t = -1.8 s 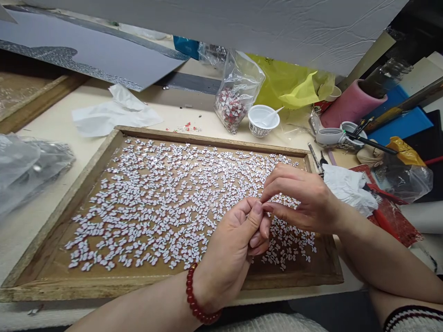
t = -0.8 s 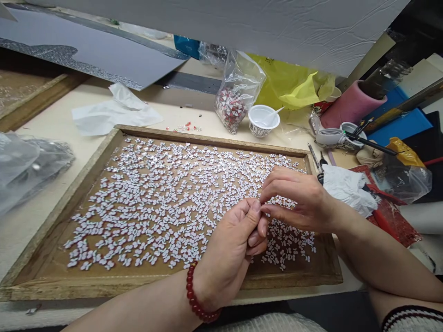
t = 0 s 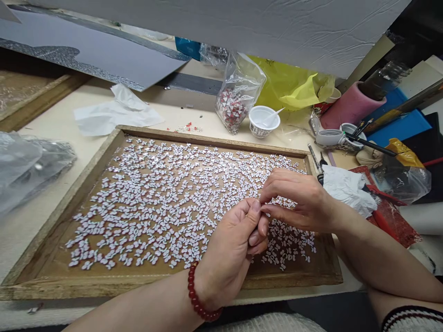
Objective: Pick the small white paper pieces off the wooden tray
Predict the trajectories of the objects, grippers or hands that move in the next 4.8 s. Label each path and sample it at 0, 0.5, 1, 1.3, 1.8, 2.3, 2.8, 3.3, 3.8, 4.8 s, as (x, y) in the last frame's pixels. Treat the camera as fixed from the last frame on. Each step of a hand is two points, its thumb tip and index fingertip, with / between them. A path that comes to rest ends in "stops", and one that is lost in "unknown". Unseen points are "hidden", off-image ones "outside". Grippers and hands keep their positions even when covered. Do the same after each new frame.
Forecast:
left hand: (263, 201)/(261, 219) (263, 201)/(261, 219) (265, 201)/(265, 225) (259, 194)/(260, 228) (265, 199)/(262, 225) (260, 203)/(267, 220) (265, 208)/(274, 221) (269, 208)/(280, 211) (267, 206)/(275, 223) (277, 211)/(282, 233)
right hand: (263, 211)/(263, 209) (264, 210)/(264, 210) (266, 209)/(267, 211) (266, 218)/(266, 214) (268, 217)/(264, 216) (266, 186)/(268, 190) (267, 176)/(267, 180) (269, 172)/(269, 176) (269, 167)/(268, 170) (264, 169)/(264, 172)

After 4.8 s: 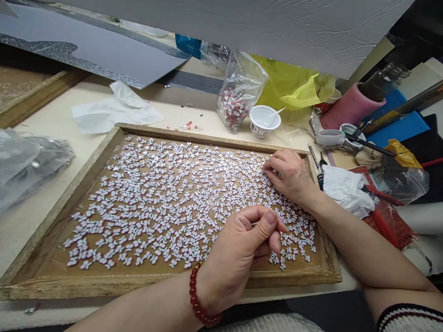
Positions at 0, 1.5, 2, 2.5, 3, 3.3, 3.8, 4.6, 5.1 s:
left hand: (279, 211)/(283, 233) (268, 200)/(269, 238) (268, 207)/(279, 224) (271, 209)/(280, 224) (274, 211)/(280, 226) stops
right hand: (265, 168)/(265, 171) (269, 218)/(270, 218) (267, 171)/(266, 176) (264, 172)/(263, 176) (264, 174)/(263, 178) (264, 175)/(263, 180) (262, 178)/(261, 182) stops

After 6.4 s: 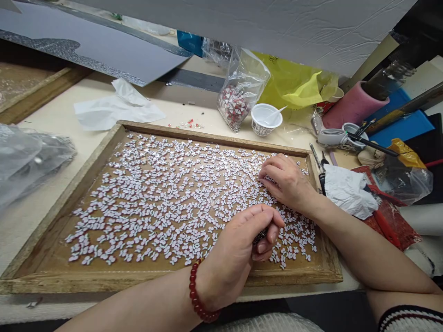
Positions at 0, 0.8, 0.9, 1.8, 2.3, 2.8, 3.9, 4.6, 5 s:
bunch of small metal pins: (261, 236) (260, 236) (260, 236) (260, 237) (260, 237) (260, 237) (257, 223) (257, 224) (265, 231)
left hand: (276, 210)/(282, 227) (276, 211)/(281, 226) (275, 211)/(281, 226) (276, 210)/(282, 227) (276, 209)/(282, 226) (275, 209)/(281, 226) (259, 199)/(269, 202) (263, 205)/(272, 203) (273, 205)/(277, 221)
right hand: (262, 176)/(262, 181) (263, 175)/(262, 179) (264, 175)/(262, 180) (264, 174)/(263, 178) (265, 173)/(265, 177) (286, 150)/(278, 157) (268, 209)/(267, 213) (304, 162)/(305, 163) (284, 163)/(285, 165)

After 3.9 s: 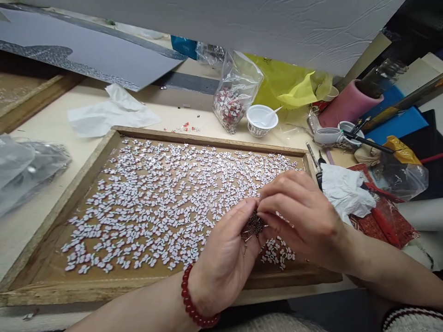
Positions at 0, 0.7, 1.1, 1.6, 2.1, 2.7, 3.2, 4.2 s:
bunch of small metal pins: (254, 226) (254, 227) (262, 233) (258, 232) (257, 228) (256, 223) (263, 234) (265, 239)
left hand: (256, 202)/(266, 204) (260, 208)/(269, 205) (270, 207)/(273, 223) (264, 206)/(272, 215) (271, 207)/(273, 225) (279, 213)/(279, 222) (295, 228)/(280, 243) (275, 214)/(282, 227)
right hand: (264, 212)/(263, 216) (298, 164)/(299, 165) (281, 164)/(281, 166) (272, 169)/(271, 172) (269, 170)/(269, 174) (273, 171)/(272, 171) (276, 217)/(269, 221) (272, 175)/(273, 177)

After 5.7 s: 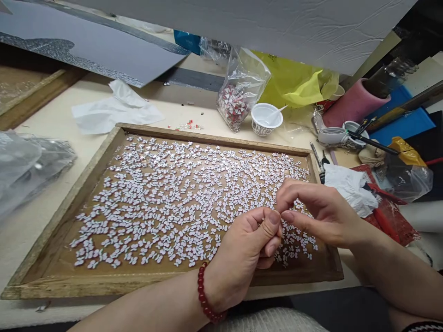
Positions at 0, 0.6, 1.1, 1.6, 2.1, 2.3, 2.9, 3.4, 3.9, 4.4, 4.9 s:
bunch of small metal pins: hidden hidden (263, 228) (264, 243) hidden hidden hidden (265, 241) (266, 239) stops
left hand: (281, 208)/(277, 234) (283, 216)/(287, 221) (290, 216)/(285, 233) (273, 205)/(276, 239) (279, 206)/(277, 226) (282, 208)/(277, 227) (280, 213)/(284, 216) (279, 212)/(283, 232) (281, 212)/(284, 232) (278, 212)/(282, 231) (280, 215)/(284, 236)
right hand: (284, 217)/(281, 220) (272, 169)/(270, 174) (268, 171)/(268, 175) (267, 171)/(268, 174) (284, 216)/(280, 218) (283, 223)/(282, 222) (284, 167)/(282, 169) (287, 169)/(285, 170) (329, 140)/(330, 146) (338, 135)/(333, 147) (415, 144)/(403, 157)

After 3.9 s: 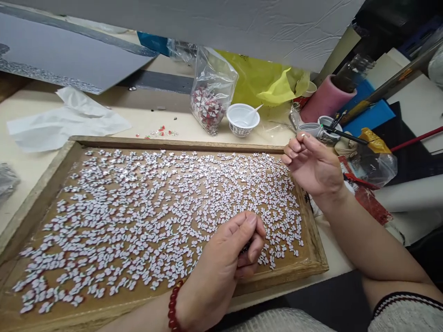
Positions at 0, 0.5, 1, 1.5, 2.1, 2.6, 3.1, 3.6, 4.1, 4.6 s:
crumpled white tissue: (316, 205) (316, 205) (316, 205) (316, 205) (327, 190) (335, 200) (325, 210) (329, 205) (334, 199) (340, 191)
left hand: (260, 216)/(264, 236) (258, 216)/(263, 235) (260, 218)/(265, 241) (260, 217)/(264, 238) (260, 218)/(266, 238) (261, 220)/(266, 239) (262, 220)/(265, 239) (263, 221)/(266, 241) (263, 220)/(266, 242) (260, 218)/(272, 226)
right hand: (301, 137)/(303, 143) (309, 131)/(306, 144) (376, 135)/(369, 147) (385, 139)/(377, 148) (321, 170)/(320, 172) (339, 167)/(342, 166) (311, 180)/(311, 177) (299, 172)/(300, 170) (297, 172)/(296, 173) (278, 172)/(278, 175)

